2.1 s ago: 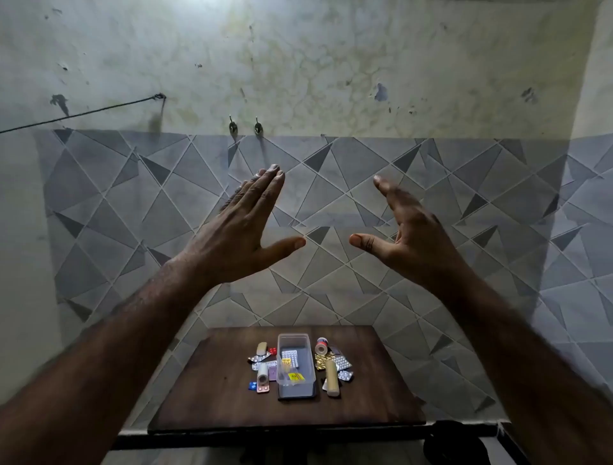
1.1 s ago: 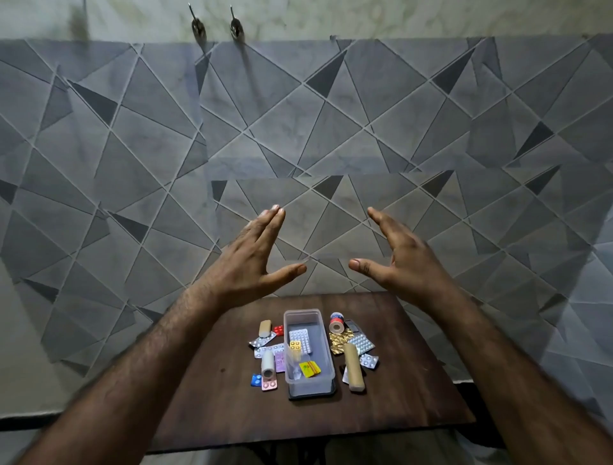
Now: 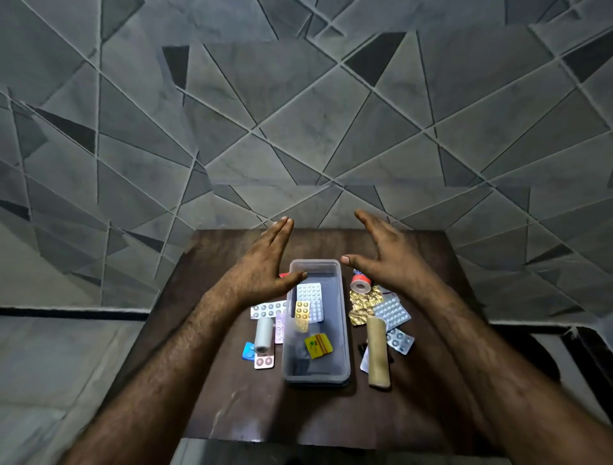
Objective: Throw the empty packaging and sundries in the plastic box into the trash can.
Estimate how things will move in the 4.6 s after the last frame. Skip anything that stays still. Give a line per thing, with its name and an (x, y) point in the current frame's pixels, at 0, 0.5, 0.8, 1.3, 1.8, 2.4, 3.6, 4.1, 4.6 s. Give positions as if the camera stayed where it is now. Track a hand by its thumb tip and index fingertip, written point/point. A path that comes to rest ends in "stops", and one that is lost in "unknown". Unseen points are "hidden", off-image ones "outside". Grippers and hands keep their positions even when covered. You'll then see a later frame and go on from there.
yellow packet: (318, 345) (318, 345) (318, 345) (311, 343) (313, 344) (366, 283) (590, 335) (566, 356) hidden
clear plastic wrapper: (301, 328) (301, 328) (301, 328) (302, 330) (305, 330) (346, 285) (550, 332) (532, 353) (522, 359)
left hand: (306, 269)/(289, 216) (301, 298)/(297, 258) (302, 322)/(294, 297) (293, 328)/(292, 312) (292, 315)/(295, 308) (335, 267)/(341, 262) (570, 319)/(571, 316) (561, 348)/(550, 344) (560, 350)/(551, 344)
right hand: (342, 257)/(357, 209) (316, 284)/(331, 251) (306, 317)/(317, 288) (310, 340)/(313, 321) (321, 331)/(320, 325) (369, 284)/(370, 279) (602, 333)/(602, 332) (574, 352)/(572, 353) (574, 355)/(571, 357)

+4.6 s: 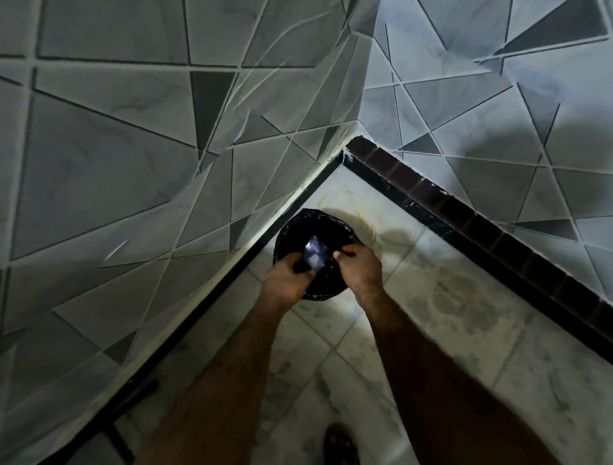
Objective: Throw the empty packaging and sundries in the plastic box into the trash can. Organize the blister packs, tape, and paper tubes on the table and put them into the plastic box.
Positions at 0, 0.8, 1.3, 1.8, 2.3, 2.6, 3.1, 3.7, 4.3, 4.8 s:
left hand: (315, 272)/(306, 260) (212, 267)/(167, 197) unknown
right hand: (335, 254)/(336, 255) (202, 222)/(233, 191) unknown

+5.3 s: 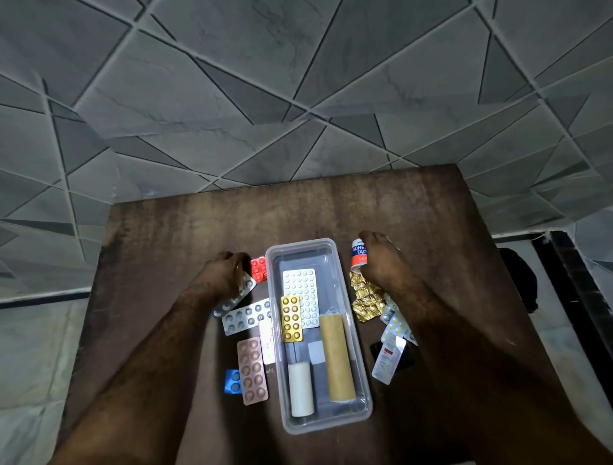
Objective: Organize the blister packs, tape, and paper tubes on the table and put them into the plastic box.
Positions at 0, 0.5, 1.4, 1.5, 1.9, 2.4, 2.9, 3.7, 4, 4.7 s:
short tan roll: (267, 264) (286, 260) (295, 284) stops
adhesive tape roll: (361, 254) (326, 247) (321, 278) stops
pink blister pack: (253, 370) (253, 370) (253, 370) (253, 370) (255, 353) (243, 344) (302, 330) (302, 337) stops
silver-backed blister pack of orange pills: (389, 360) (389, 360) (389, 360) (389, 360) (384, 360) (378, 326) (332, 324) (309, 329) stops
small blue blister pack: (233, 382) (233, 382) (233, 382) (233, 382) (233, 382) (233, 382) (233, 382) (254, 381) (256, 377) (250, 338)
small greenish blister pack: (396, 329) (396, 329) (396, 329) (396, 329) (396, 329) (396, 329) (396, 329) (396, 329) (394, 329) (367, 309)
left hand: (249, 285)/(248, 266) (292, 283)/(279, 220) (242, 309)/(231, 294) (244, 332)/(230, 326) (271, 368)/(242, 357) (234, 347)/(232, 342) (294, 332)/(292, 318) (259, 402)/(249, 366) (258, 389)/(252, 363) (255, 345)/(240, 334)
right hand: (360, 269)/(362, 237) (323, 267)/(327, 222) (376, 310)/(378, 278) (384, 336)/(389, 311) (374, 353)/(402, 334) (372, 323)/(384, 306) (323, 330)/(332, 303) (393, 351)/(410, 333) (382, 351)/(401, 312) (371, 302)/(370, 296)

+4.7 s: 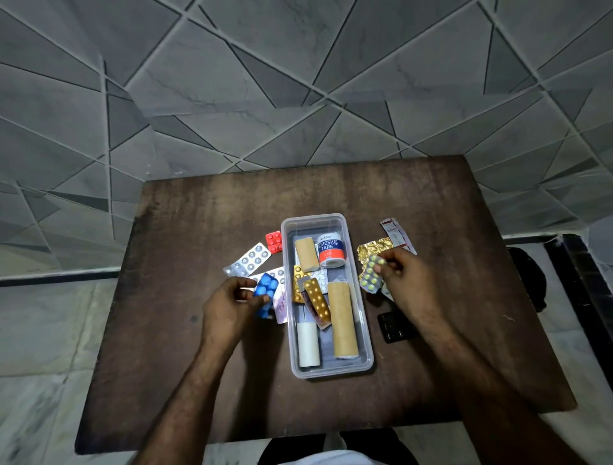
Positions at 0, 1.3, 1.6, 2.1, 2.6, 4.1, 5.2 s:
small blue blister pack: (265, 293) (322, 331) stops
small greenish blister pack: (372, 273) (328, 327) stops
long silver blister pack: (268, 279) (266, 280) (265, 284) (259, 286) (280, 273) (315, 297) (315, 297)
wide silver blister pack: hidden (400, 295) (401, 293) (401, 298) (360, 253) (329, 285) (329, 285)
long silver blister pack: (247, 262) (247, 262) (247, 262) (247, 262) (247, 262) (247, 261) (265, 258)
black blister pack: (397, 325) (397, 325) (397, 325) (397, 325) (397, 325) (386, 320) (378, 277)
left hand: (269, 298)/(257, 288) (270, 298)/(261, 278) (263, 298)/(255, 281) (264, 296)/(259, 287) (287, 282)/(276, 265) (230, 270)/(223, 281) (257, 278)/(248, 264)
right hand: (376, 265)/(375, 260) (402, 315)/(412, 293) (410, 306)/(417, 287) (414, 288)/(419, 287) (374, 255)/(377, 257) (375, 335)/(400, 305) (385, 276)/(392, 266)

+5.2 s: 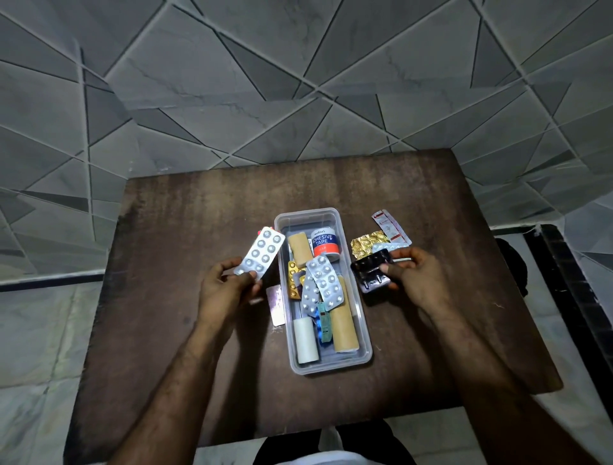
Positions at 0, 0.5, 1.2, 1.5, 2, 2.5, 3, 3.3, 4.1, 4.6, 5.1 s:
long silver blister pack: (259, 255) (310, 311) (316, 317) stops
black blister pack: (374, 270) (338, 317) (343, 328) stops
small red blister pack: (265, 233) (265, 233) (265, 233) (269, 235) (272, 238) (245, 232) (302, 230) (297, 236) (285, 250) stops
pale blue blister pack of small pills: (391, 251) (391, 251) (387, 252) (384, 252) (385, 249) (370, 233) (321, 228) (300, 232) stops
purple blister pack: (276, 305) (276, 305) (276, 305) (276, 305) (276, 305) (276, 305) hidden hidden (276, 303) (254, 283) (307, 286)
large gold foil pill pack: (370, 247) (370, 247) (370, 247) (370, 247) (370, 247) (370, 247) (370, 247) (370, 247) (371, 251) (377, 240) (342, 219)
left hand: (252, 275)/(243, 262) (308, 335)/(295, 325) (265, 274)/(259, 260) (276, 251)/(262, 233) (276, 245)/(269, 239) (243, 237)/(240, 231) (299, 245)/(293, 224) (301, 249)/(291, 231) (285, 324)/(272, 279) (268, 304)/(242, 262) (316, 311)/(307, 253)
right hand: (382, 269)/(388, 259) (337, 309)/(334, 297) (389, 267)/(392, 242) (386, 268)/(388, 246) (384, 266)/(393, 243) (372, 233)/(378, 231) (327, 228)/(332, 222) (337, 233)/(336, 227) (363, 270)/(399, 251) (390, 243)/(393, 235) (366, 215)/(367, 208)

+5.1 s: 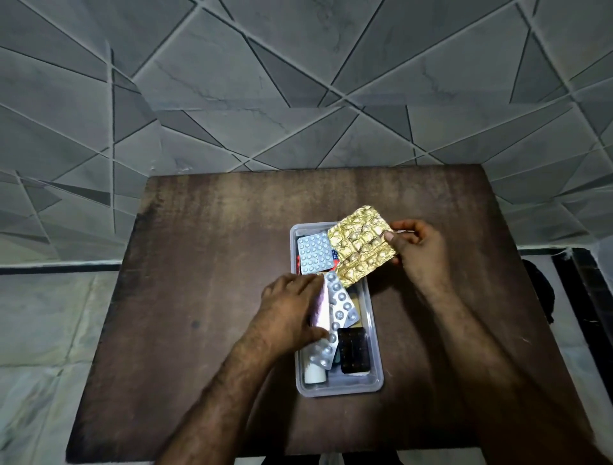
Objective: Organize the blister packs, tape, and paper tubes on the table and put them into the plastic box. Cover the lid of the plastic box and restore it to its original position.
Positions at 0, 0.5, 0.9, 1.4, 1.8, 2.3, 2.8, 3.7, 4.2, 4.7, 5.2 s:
clear plastic box: (334, 308) (334, 308) (334, 308) (334, 308) (334, 308) (334, 308) (335, 308) (302, 297) (331, 301) (331, 307) (331, 307)
grey-blue box lid: hidden hidden hidden hidden hidden hidden (342, 315) (357, 305) (387, 282) (352, 293) (337, 306)
purple blister pack: (320, 305) (322, 317) (324, 318) (324, 318) (324, 318) (324, 318) (324, 318) (324, 318) (324, 318) hidden hidden
large gold foil pill pack: (363, 244) (330, 270) (343, 256) (355, 244) (356, 242) (340, 284) (340, 284) (340, 284) (340, 284) (340, 284) hidden
white medicine strip with red print: (414, 241) (414, 241) (410, 240) (408, 242) (375, 235) (341, 294) (320, 322) (320, 322) (320, 322) (320, 322) hidden
left hand: (327, 331)/(322, 269) (319, 326)/(317, 279) (322, 295)/(319, 266) (332, 288)/(327, 258) (326, 290)/(315, 263) (330, 316)/(325, 295) (307, 318)/(290, 289) (269, 307)/(266, 290) (296, 310)/(296, 291) (309, 281)/(311, 290) (307, 293)/(301, 293)
right hand: (387, 234)/(388, 227) (354, 253)/(352, 253) (401, 256)/(416, 246) (405, 261)/(415, 252) (350, 260)/(364, 257) (342, 297)/(351, 285) (383, 309)/(378, 304) (378, 314)/(383, 319) (394, 283)/(403, 265) (317, 308)/(323, 288) (361, 302)/(371, 285)

